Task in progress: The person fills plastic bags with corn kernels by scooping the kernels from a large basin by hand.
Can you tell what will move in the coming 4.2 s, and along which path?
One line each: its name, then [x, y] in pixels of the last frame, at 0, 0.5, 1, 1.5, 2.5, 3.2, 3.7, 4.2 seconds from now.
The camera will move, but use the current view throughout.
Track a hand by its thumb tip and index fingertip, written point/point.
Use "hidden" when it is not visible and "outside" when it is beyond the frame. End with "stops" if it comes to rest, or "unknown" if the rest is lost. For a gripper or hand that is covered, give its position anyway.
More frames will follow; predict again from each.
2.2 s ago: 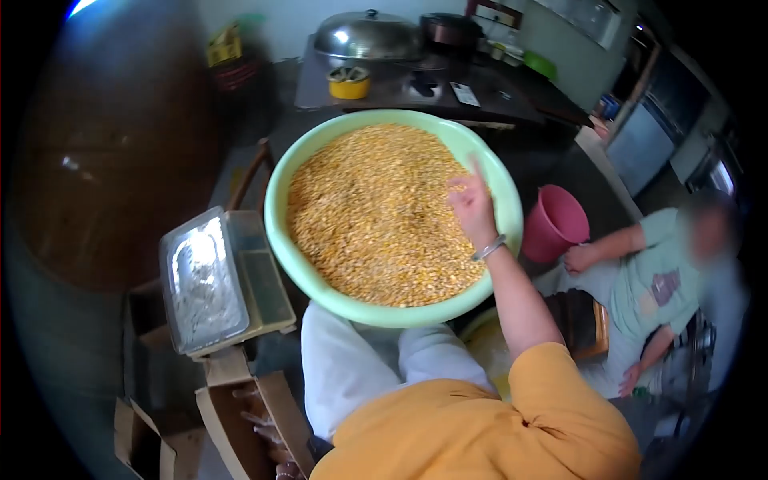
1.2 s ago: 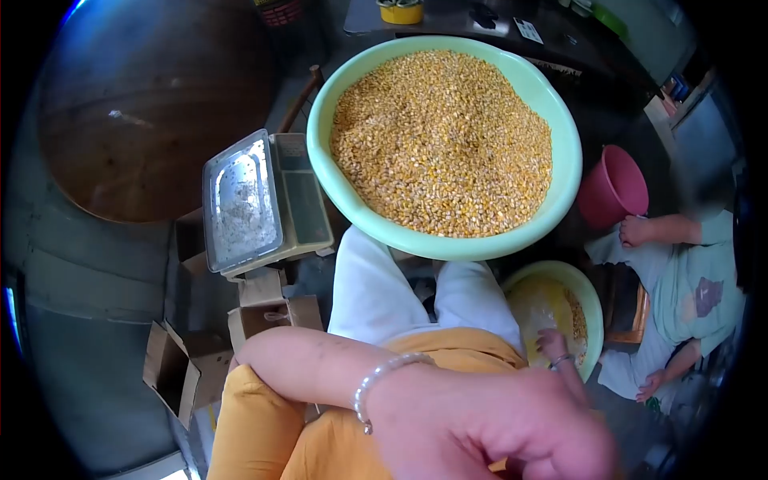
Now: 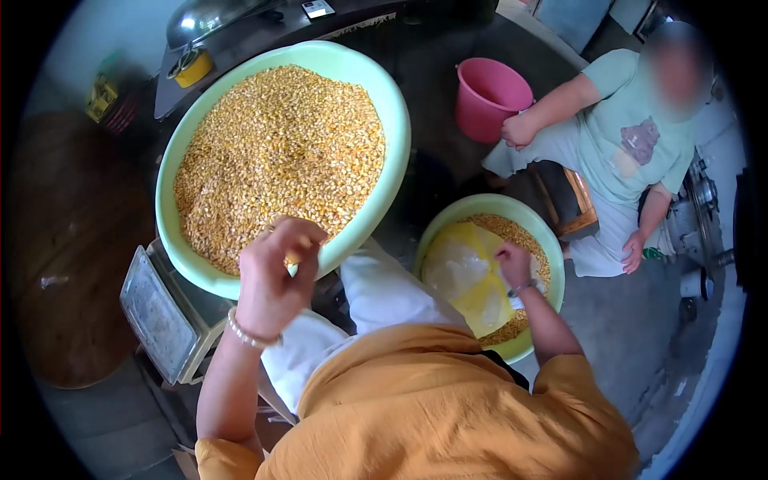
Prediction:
clear plastic bag: [494, 264] [471, 263] [487, 209] [425, 209] [336, 231] [306, 226] [270, 214] [268, 213]
left hand: [303, 247]/[320, 238] [272, 226]/[275, 223] [283, 230]/[286, 227] [409, 252]/[400, 214] [319, 233]/[311, 214] [281, 228]/[266, 227] [223, 246]/[203, 230] [235, 211]/[235, 215]
right hand: [501, 254]/[496, 254] [478, 258]/[480, 255] [518, 192]/[513, 195] [470, 184]/[465, 214] [358, 230]/[351, 220] [291, 223]/[293, 192] [278, 160]/[273, 161] [255, 186]/[233, 167]

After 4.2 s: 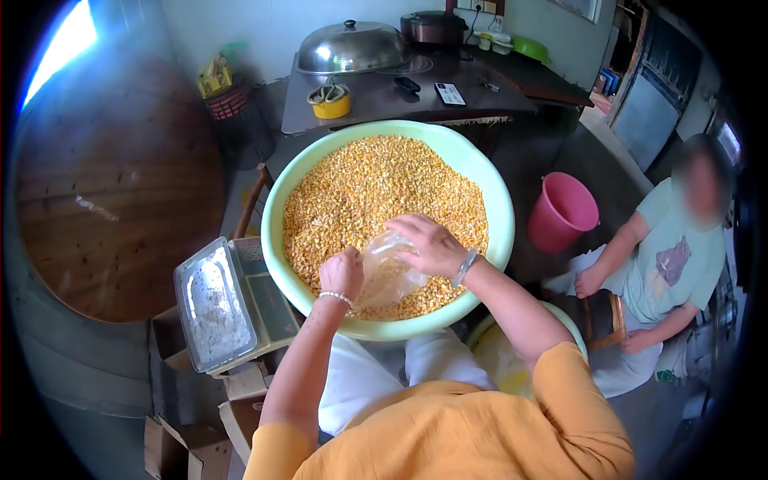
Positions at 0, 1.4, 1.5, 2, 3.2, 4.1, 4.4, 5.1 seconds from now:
clear plastic bag: [386, 269] [363, 245] [365, 248] [368, 254] [377, 253] [366, 254] stops
left hand: [358, 256]/[354, 259] [381, 283]/[372, 257] [381, 282]/[373, 255] [340, 256]/[325, 228] [344, 253]/[332, 259] [332, 257]/[329, 248] [331, 250]/[326, 236] [363, 269]/[360, 272]
right hand: [401, 247]/[389, 225] [383, 261]/[379, 260] [387, 268]/[384, 269] [394, 277]/[389, 273] [418, 236]/[429, 242] [387, 270]/[395, 272] [400, 270]/[405, 272] [403, 265]/[393, 259]

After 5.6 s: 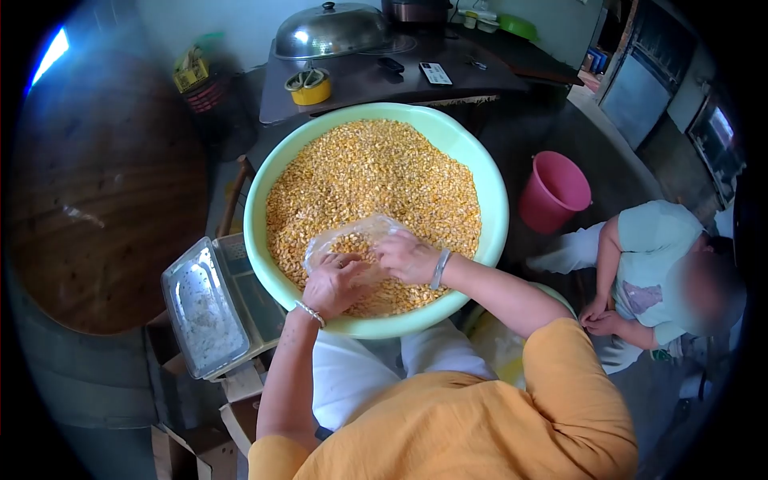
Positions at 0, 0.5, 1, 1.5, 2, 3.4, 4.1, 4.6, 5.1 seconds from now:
left hand: [363, 284]/[367, 270] [368, 292]/[373, 283] [361, 278]/[362, 270] [370, 278]/[379, 269] [381, 275]/[376, 271] [388, 286]/[388, 261] [316, 256]/[308, 254] [322, 256]/[313, 261] [325, 261]/[314, 247]
right hand: [388, 271]/[386, 268] [411, 215]/[405, 211] [418, 243]/[423, 240] [415, 242]/[425, 243] [415, 241]/[424, 242] [414, 236]/[422, 238] [345, 236]/[350, 244] [387, 238]/[386, 250] [402, 229]/[413, 224]

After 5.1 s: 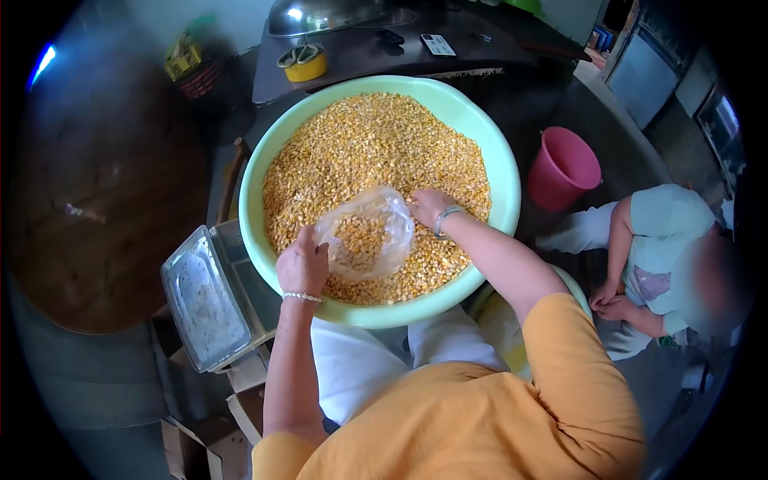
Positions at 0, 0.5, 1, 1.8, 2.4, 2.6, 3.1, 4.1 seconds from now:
right hand: [407, 208]/[418, 203] [405, 197]/[415, 203] [329, 225]/[332, 232] [403, 175]/[397, 170] [416, 211]/[428, 209] [416, 211]/[426, 213] [378, 162]/[380, 169] [379, 278]/[369, 284]

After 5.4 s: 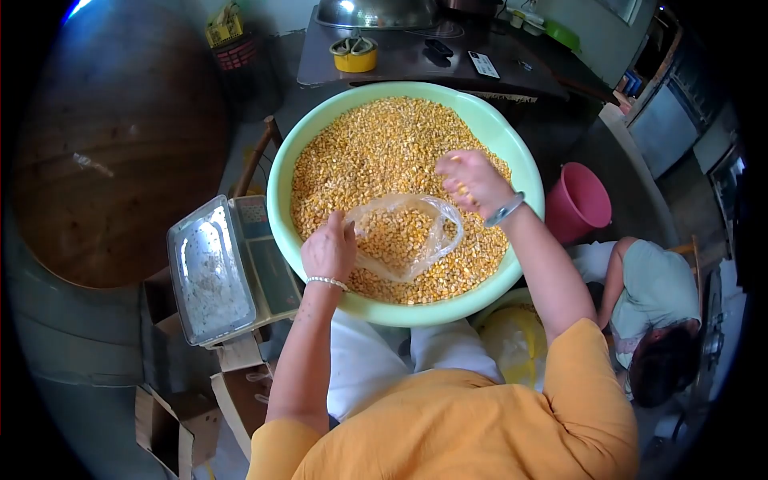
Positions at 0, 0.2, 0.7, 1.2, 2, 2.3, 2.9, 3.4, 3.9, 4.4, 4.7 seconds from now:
clear plastic bag: [402, 236] [393, 242] [389, 226] [398, 240] [394, 238] [391, 239] [394, 227] stops
right hand: [439, 164]/[438, 174] [369, 221]/[368, 227] [397, 269]/[400, 268] [450, 181]/[445, 177] [435, 202]/[440, 208] [424, 163]/[427, 179] [389, 191]/[381, 193] [446, 174]/[444, 172] [429, 216]/[431, 217] [429, 204]/[428, 207] [426, 151]/[423, 164]

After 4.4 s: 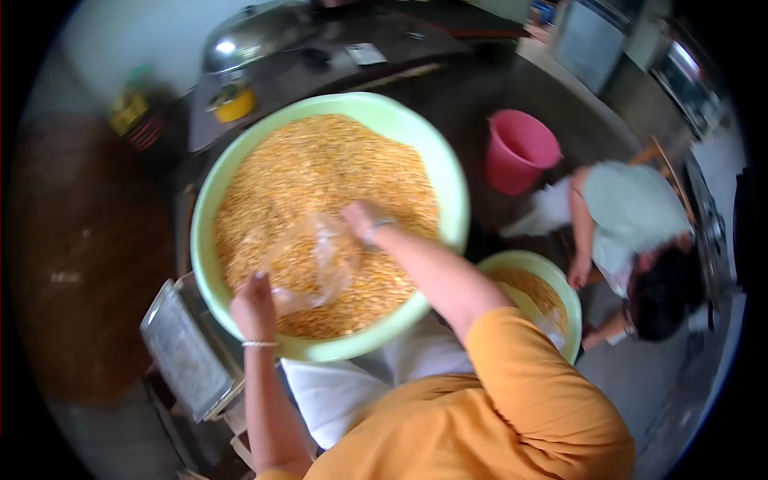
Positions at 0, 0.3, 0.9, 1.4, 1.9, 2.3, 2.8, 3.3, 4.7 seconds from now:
clear plastic bag: [310, 264] [304, 268] [291, 278] [307, 270] [310, 267] [304, 271] [298, 281] [300, 269] [310, 266]
left hand: [264, 277]/[262, 289] [258, 276]/[258, 286] [255, 276]/[255, 289] [276, 286]/[259, 275] [273, 282]/[260, 275] [269, 283]/[261, 276] [268, 284]/[259, 278] [267, 285]/[261, 279] [276, 284]/[262, 274]
right hand: [345, 221]/[347, 223] [301, 183]/[306, 195] [280, 260]/[272, 261] [338, 226]/[330, 232] [348, 230]/[358, 228] [349, 229]/[358, 229] [275, 245]/[280, 256] [306, 241]/[303, 238] [361, 191]/[353, 186]

